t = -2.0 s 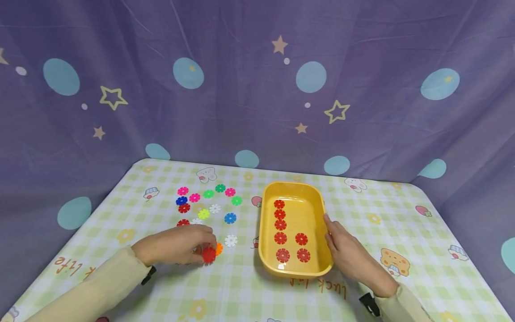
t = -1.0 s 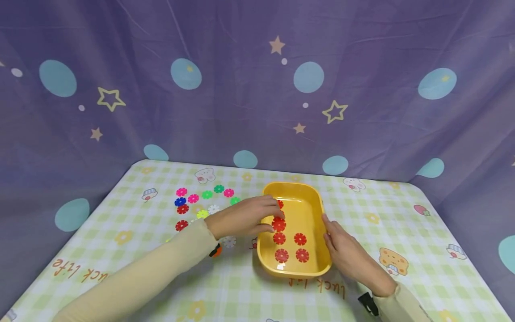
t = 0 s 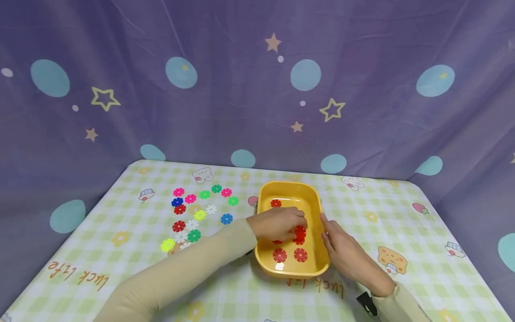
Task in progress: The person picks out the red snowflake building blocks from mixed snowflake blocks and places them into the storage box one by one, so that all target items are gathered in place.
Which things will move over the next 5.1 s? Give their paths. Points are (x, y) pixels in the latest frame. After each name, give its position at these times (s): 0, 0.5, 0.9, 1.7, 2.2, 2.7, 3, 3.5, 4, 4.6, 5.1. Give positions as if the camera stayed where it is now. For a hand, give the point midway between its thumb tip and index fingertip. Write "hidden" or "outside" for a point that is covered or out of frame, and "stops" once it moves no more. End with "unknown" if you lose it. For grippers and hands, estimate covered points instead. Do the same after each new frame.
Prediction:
left hand: (295, 234) (295, 237) (295, 240) (294, 241) (293, 240) (293, 233) (291, 233) (275, 212) (178, 215) (174, 212) (173, 215)

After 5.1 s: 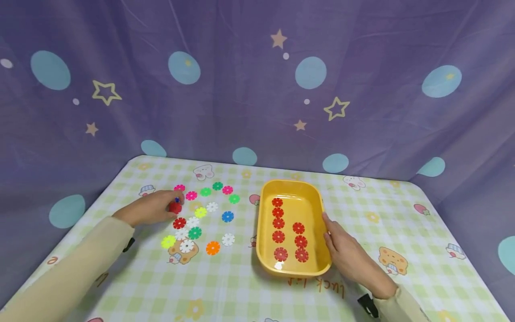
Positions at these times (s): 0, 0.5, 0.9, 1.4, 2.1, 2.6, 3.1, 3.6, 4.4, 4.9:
red snowflake block: (175, 207) (175, 211) (174, 212) (173, 213) (189, 206) (246, 209) (286, 216) (295, 219) (299, 221) (299, 217)
left hand: (174, 212) (173, 215) (171, 216) (170, 217) (187, 210) (243, 213) (282, 220) (291, 221) stops

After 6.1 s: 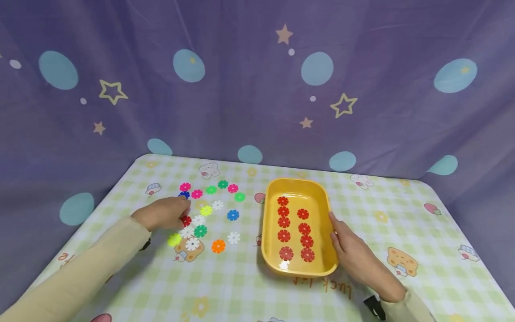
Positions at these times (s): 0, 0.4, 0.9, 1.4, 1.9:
red snowflake block: (185, 221) (188, 221) (189, 222) (189, 225) (232, 206)
left hand: (179, 222) (180, 222) (181, 225) (184, 229) (229, 212)

